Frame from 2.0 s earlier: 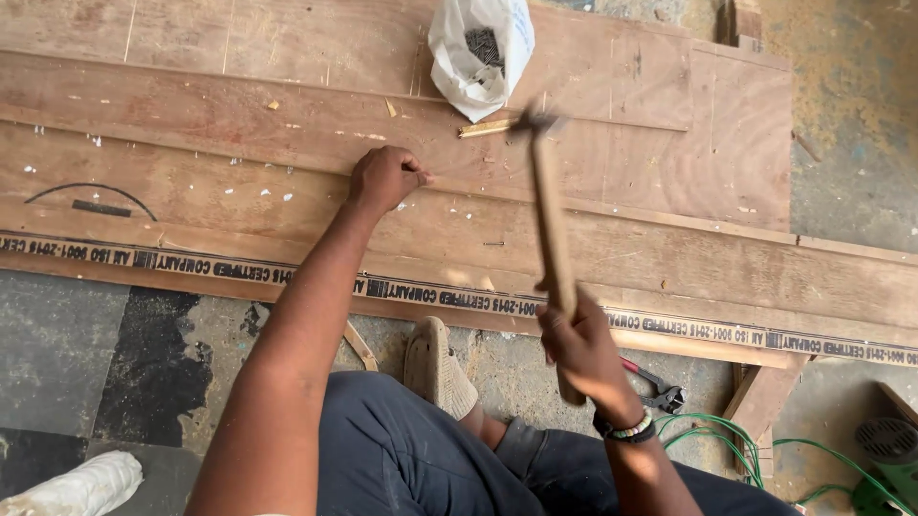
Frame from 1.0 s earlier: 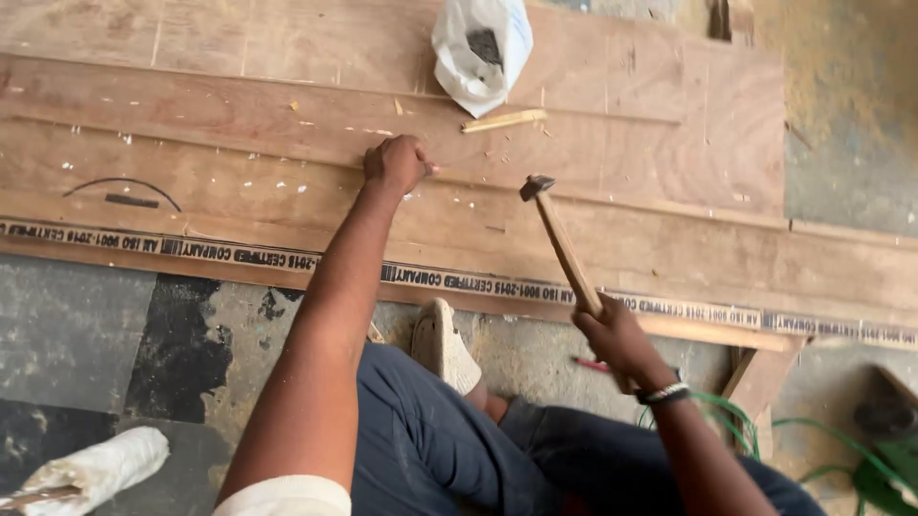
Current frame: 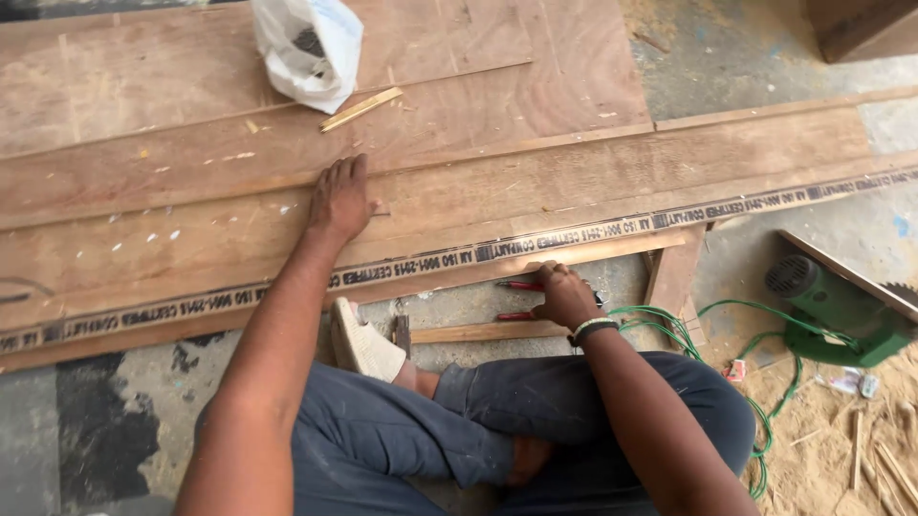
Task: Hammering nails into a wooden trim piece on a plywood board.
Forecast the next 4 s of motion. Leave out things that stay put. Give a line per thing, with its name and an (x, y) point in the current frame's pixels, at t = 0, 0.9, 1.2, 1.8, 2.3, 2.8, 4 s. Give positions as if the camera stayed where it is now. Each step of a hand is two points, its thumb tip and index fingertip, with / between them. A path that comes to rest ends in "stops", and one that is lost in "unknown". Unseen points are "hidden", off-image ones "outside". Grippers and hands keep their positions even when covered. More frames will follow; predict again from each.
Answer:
red-handled pincers: (552, 298) (411, 250) (403, 243) (391, 246) (395, 243) (413, 234) (404, 235)
left hand: (375, 194)/(359, 153) (403, 145)/(409, 175) (407, 147)/(408, 177) (422, 166)/(426, 187) (413, 153)/(434, 177) (441, 162)/(465, 175) (426, 217)/(430, 219)
right hand: (533, 312)/(543, 272) (433, 222)/(425, 226) (414, 230)/(407, 233) (400, 233)/(404, 209) (407, 216)/(430, 160) (459, 175)/(432, 156) (431, 196)/(411, 173)

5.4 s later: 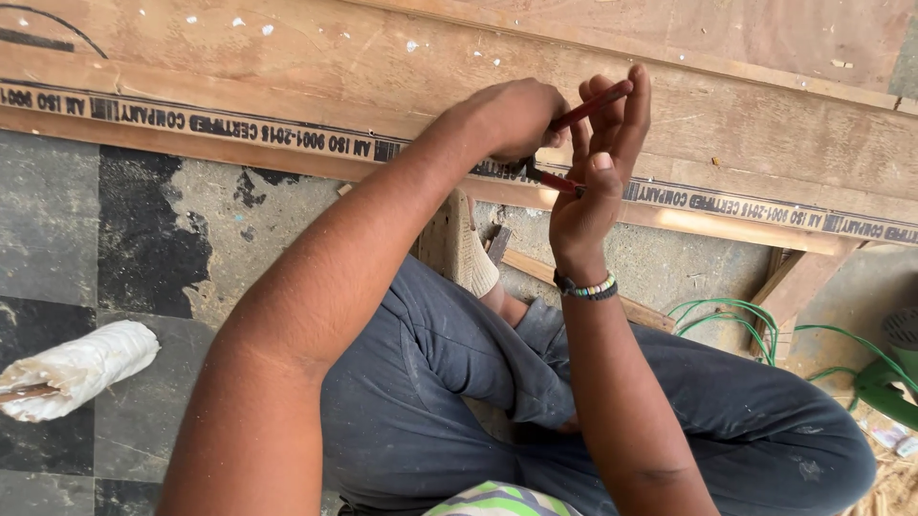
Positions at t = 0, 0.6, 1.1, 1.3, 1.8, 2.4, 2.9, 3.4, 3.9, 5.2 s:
wooden-handled hammer: (556, 278) (556, 278) (556, 278) (556, 278) (556, 278) (556, 278) (556, 278) (571, 280) (698, 255) (577, 255)
red-handled pincers: (562, 148) (545, 170) (581, 181) (627, 182) (586, 155) (621, 163) (661, 260) (701, 355) stops
left hand: (562, 138)/(552, 142) (501, 128)/(507, 95) (442, 86)/(438, 61) (449, 80)/(437, 53) (414, 127)/(385, 94) (420, 129)/(397, 99) (418, 179)/(409, 94) (401, 166)/(417, 95) (409, 169)/(422, 86) (408, 159)/(422, 79)
right hand: (594, 155)/(641, 81) (594, 139)/(586, 96) (574, 140)/(549, 83) (696, 166)/(664, 106) (628, 161)/(580, 152) (746, 165)/(693, 127) (790, 199)/(750, 226) (560, 301)/(575, 264) (713, 243)/(662, 253) (573, 308)/(562, 308)

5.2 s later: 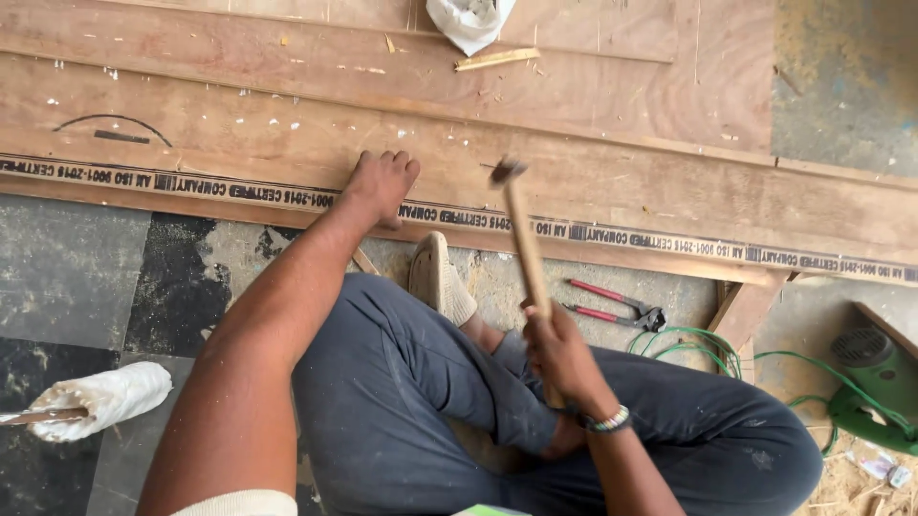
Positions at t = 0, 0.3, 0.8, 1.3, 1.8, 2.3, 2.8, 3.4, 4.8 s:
wooden-handled hammer: (531, 272) (696, 245) (793, 288) (515, 300) (682, 264) (678, 263) (571, 308) (528, 298) (688, 212)
right hand: (531, 309)/(525, 315) (566, 309)/(552, 317) (705, 340)/(662, 320) (524, 314)/(497, 338) (572, 315)/(573, 312) (551, 306)/(552, 304) (547, 300)/(547, 295) (529, 337)/(534, 335) (582, 299)/(577, 286)

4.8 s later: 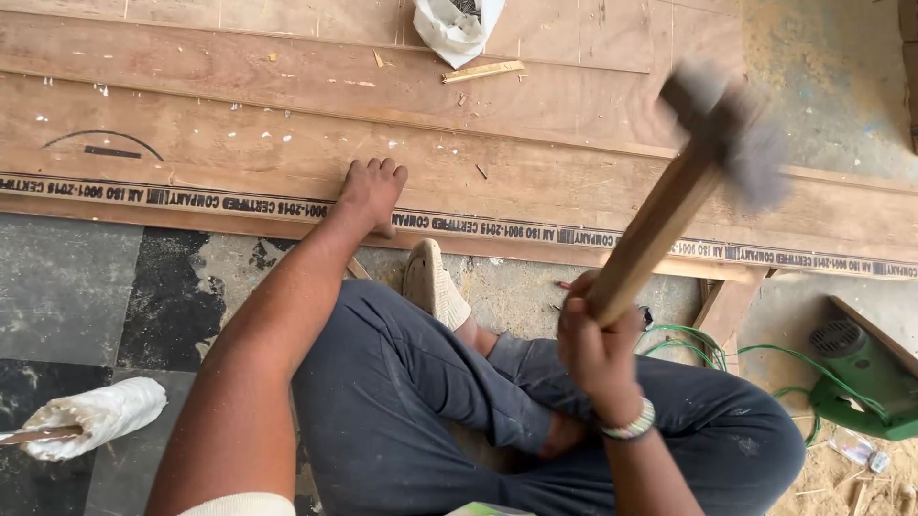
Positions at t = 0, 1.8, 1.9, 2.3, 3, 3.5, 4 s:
wooden-handled hammer: (663, 218) (553, 332) stops
long plywood board with trim and printed strip: (432, 175) (461, 171) (481, 164) (622, 196) (642, 215) (644, 216) (590, 210)
right hand: (566, 302)/(561, 290) (527, 242)/(535, 202) (544, 244)/(553, 202) (685, 266)/(706, 223) (598, 280)/(619, 227) (598, 290)/(620, 227) (593, 290)/(612, 229)

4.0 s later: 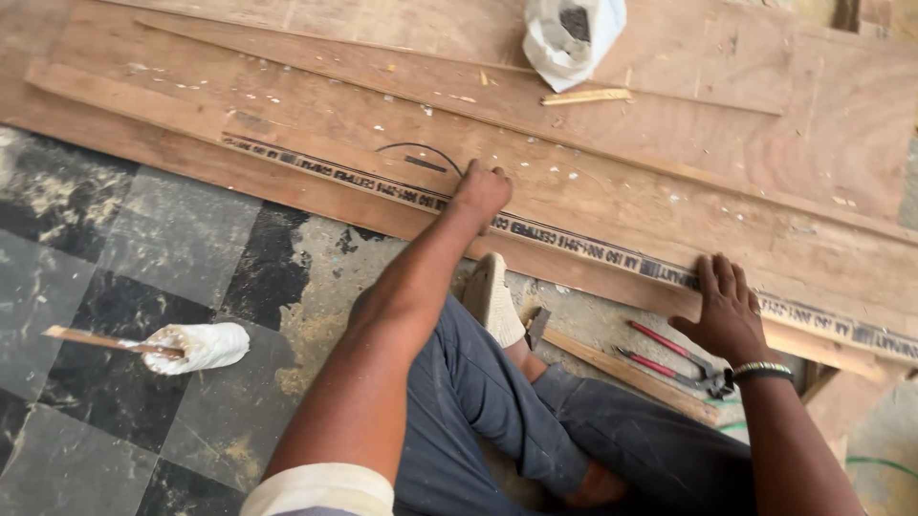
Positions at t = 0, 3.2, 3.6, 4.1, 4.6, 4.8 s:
wooden-handled hammer: (617, 367) (707, 336) (703, 360) (710, 386) (702, 373) (705, 363)
long plywood board with trim and printed strip: (674, 226) (752, 248) stops
small metal nail: hidden hidden hidden (627, 184) (672, 157) (667, 157)
left hand: (476, 225)/(497, 183) (562, 39)/(562, 29) outside (627, 188)/(627, 183) (668, 161)/(668, 155) (666, 160)/(663, 156)
right hand: (668, 319)/(702, 255) (683, 385)/(665, 372) (678, 384)/(657, 379) (688, 395)/(673, 384) (683, 393)/(669, 373) (686, 389)/(671, 367)

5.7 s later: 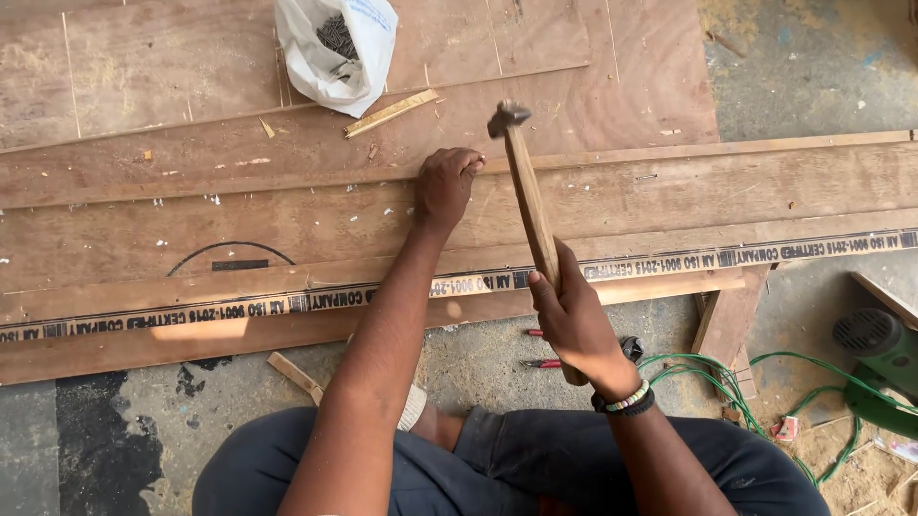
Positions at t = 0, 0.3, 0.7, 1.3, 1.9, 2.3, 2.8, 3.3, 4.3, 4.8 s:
wooden-handled hammer: (539, 236) (539, 243) (542, 234) (537, 250) (548, 219) (528, 261) (556, 229) (577, 203) (692, 135) (698, 139)
left hand: (481, 161)/(478, 159) (478, 160)/(475, 159) (474, 159)/(473, 154) (431, 179)/(422, 158) (434, 179)/(424, 157) (432, 177)/(426, 159) (434, 175)/(425, 156) stops
right hand: (531, 277)/(539, 242) (528, 279)/(529, 250) (534, 280)/(533, 260) (526, 288)/(529, 270) (533, 282)/(535, 266) (522, 281)/(519, 281) (541, 267)/(542, 272) (555, 267)/(554, 264) (624, 239)/(625, 230) (643, 244)/(643, 233)

